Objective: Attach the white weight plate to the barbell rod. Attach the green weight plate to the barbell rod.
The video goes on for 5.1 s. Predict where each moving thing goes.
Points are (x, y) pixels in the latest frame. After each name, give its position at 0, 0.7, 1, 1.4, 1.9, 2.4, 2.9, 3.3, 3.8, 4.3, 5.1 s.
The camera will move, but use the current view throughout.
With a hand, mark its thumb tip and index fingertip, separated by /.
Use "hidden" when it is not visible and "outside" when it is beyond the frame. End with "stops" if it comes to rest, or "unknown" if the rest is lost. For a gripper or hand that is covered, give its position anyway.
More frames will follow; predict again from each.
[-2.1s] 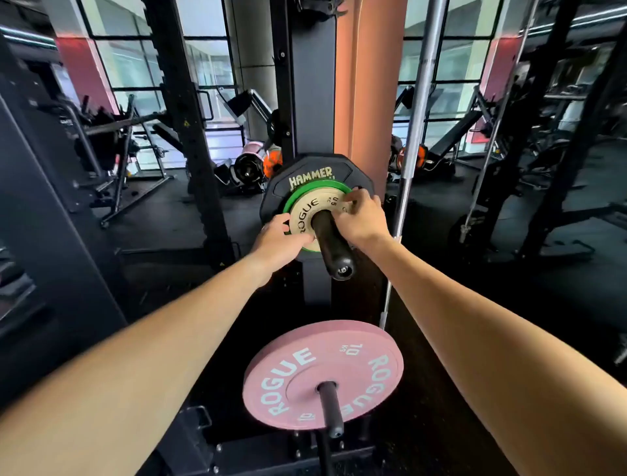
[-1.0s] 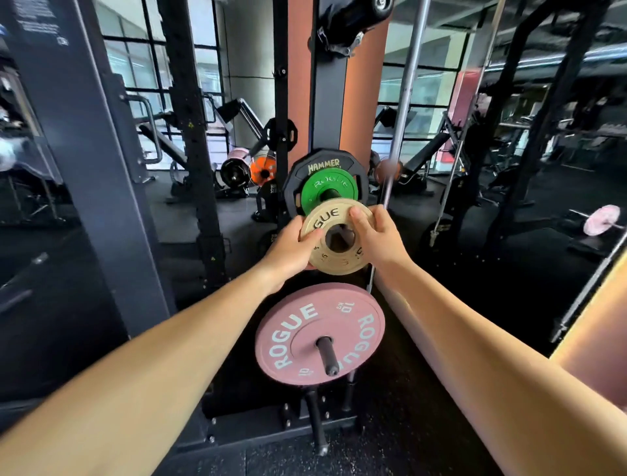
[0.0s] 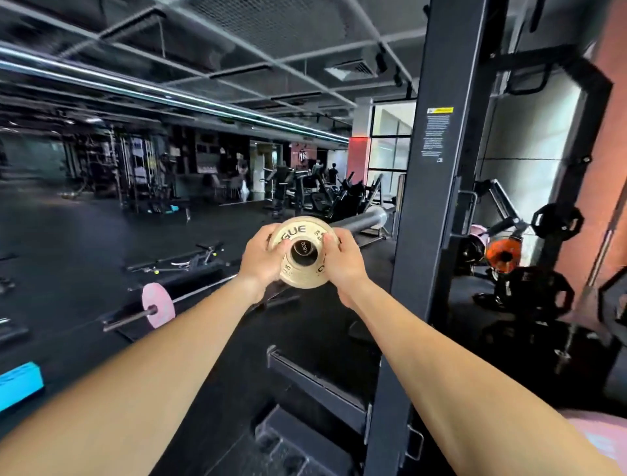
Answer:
small white Rogue weight plate: (304, 252) (304, 243) (314, 239) (346, 227) (369, 219) (375, 215) stops
left hand: (288, 237)/(287, 227) (291, 232)/(292, 223) (306, 228)/(307, 220) (338, 220)/(336, 214) (359, 212)/(357, 209) (364, 208)/(360, 205) (391, 183)/(389, 181) (502, 256)/(498, 253) outside outside outside
right hand: (329, 234)/(321, 235) (325, 231)/(326, 236) (334, 229)/(337, 233) (362, 217)/(364, 217) (382, 211)/(385, 210) (387, 214)/(391, 209) (413, 204)/(418, 202) (545, 284)/(548, 282) outside outside outside

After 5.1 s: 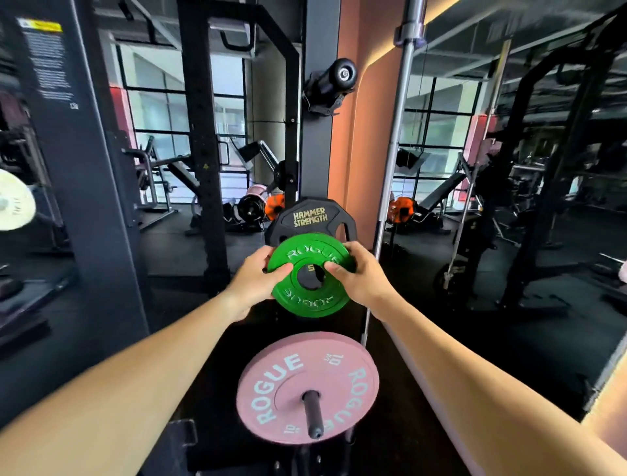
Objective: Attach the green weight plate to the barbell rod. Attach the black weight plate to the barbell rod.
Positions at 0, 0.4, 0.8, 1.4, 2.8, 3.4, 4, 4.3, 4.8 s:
green Rogue weight plate: (311, 275) (109, 262) outside outside outside outside stops
left hand: (291, 267)/(288, 259) (67, 246)/(64, 236) outside outside outside outside (27, 204)/(48, 195) (163, 255)/(172, 247) (262, 237)/(260, 220)
right hand: (327, 265)/(333, 256) (140, 245)/(149, 231) outside outside outside/(24, 173) outside (121, 260)/(141, 248) (231, 292)/(253, 278) (319, 237)/(328, 241)

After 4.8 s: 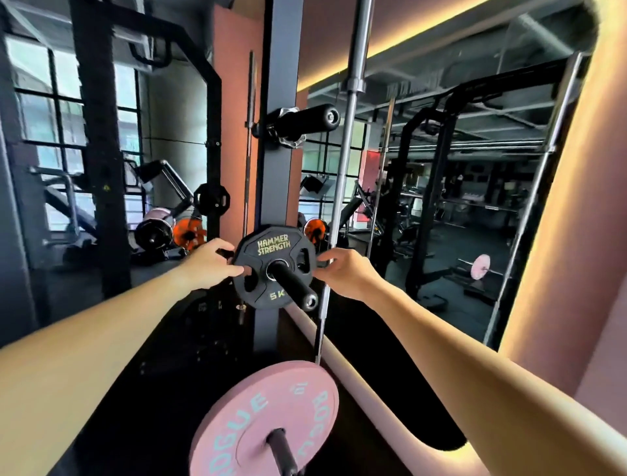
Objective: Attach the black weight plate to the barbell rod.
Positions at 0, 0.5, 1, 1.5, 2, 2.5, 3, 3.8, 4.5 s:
black Hammer Strength 5 kg weight plate: (274, 267) (276, 265) (276, 268) (298, 294) (277, 381) outside hidden hidden outside
left hand: (244, 269)/(235, 251) (260, 238)/(240, 240) (264, 239)/(256, 260) (283, 260)/(270, 284) (242, 328)/(214, 382) unknown
right hand: (313, 265)/(317, 268) (288, 233)/(297, 229) (292, 233)/(296, 247) (322, 254)/(326, 270) (320, 306)/(319, 334) outside unknown

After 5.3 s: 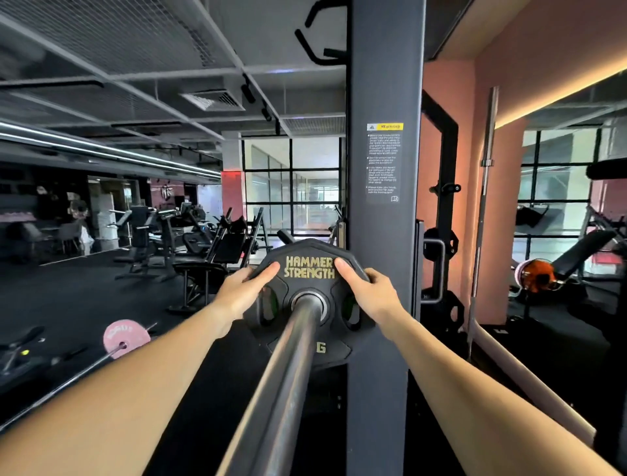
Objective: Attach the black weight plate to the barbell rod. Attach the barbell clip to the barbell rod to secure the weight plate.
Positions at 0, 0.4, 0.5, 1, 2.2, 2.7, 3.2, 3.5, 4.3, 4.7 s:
black and silver barbell clip: outside outside outside outside outside outside outside outside (334, 449) outside
left hand: (277, 265)/(270, 271) (249, 260)/(246, 256) (283, 257)/(278, 254) outside outside outside outside outside unknown
right hand: (338, 263)/(351, 283) (381, 293)/(389, 277) (417, 311)/(422, 290) outside outside outside outside outside outside/(417, 447) outside

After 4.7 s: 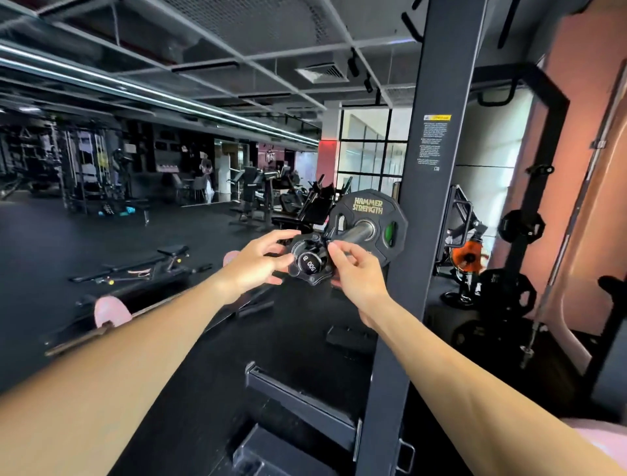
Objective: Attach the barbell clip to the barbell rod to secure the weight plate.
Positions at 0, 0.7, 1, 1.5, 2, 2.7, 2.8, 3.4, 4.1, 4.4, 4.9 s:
black and silver barbell clip: (311, 259) (309, 265) (311, 263) (337, 243) (362, 229) stops
left hand: (294, 257)/(301, 234) (291, 265)/(304, 241) (295, 264)/(309, 242) (319, 247)/(332, 231) (346, 230)/(356, 218) (345, 229)/(357, 218) (345, 230)/(357, 219) (346, 230)/(357, 219) (270, 211)/(275, 210) (220, 226)/(224, 225) (172, 224)/(180, 225)
right hand: (329, 242)/(326, 245) (328, 261)/(339, 236) (328, 261)/(330, 235) (349, 247)/(353, 223) (371, 232)/(374, 214) (371, 227)/(383, 225) (371, 226)/(383, 225) (370, 223)/(375, 243) (295, 208)/(307, 214) (247, 233)/(255, 236) (212, 233)/(216, 234)

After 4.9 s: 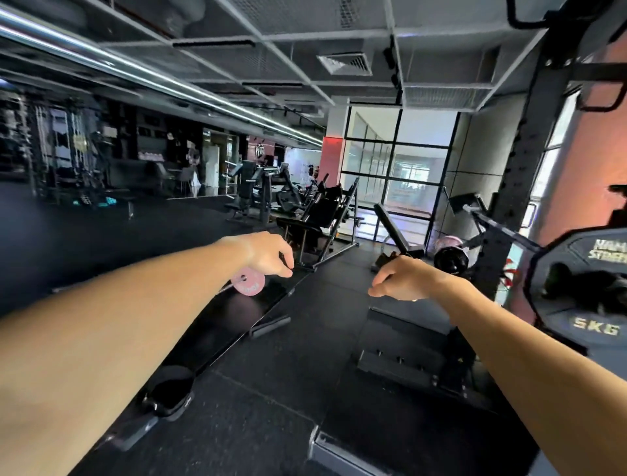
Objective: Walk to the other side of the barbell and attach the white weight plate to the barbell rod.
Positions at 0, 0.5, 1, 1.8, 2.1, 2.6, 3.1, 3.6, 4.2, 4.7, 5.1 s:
left hand: (284, 268)/(290, 266) (261, 229)/(262, 229) (262, 199)/(263, 199) (312, 196)/(313, 197) (334, 196)/(334, 196) (366, 197)/(367, 197) (410, 202)/(412, 203) (447, 204)/(448, 205) (500, 213)/(502, 214) (551, 224)/(553, 224) (589, 238)/(591, 239)
right hand: (364, 288)/(365, 290) (309, 241)/(312, 242) (292, 209)/(294, 210) (327, 202)/(328, 201) (347, 198)/(351, 200) (377, 200)/(378, 200) (416, 203)/(419, 204) (450, 206)/(453, 207) (500, 216)/(503, 216) (547, 225)/(550, 227) (574, 234)/(571, 233)

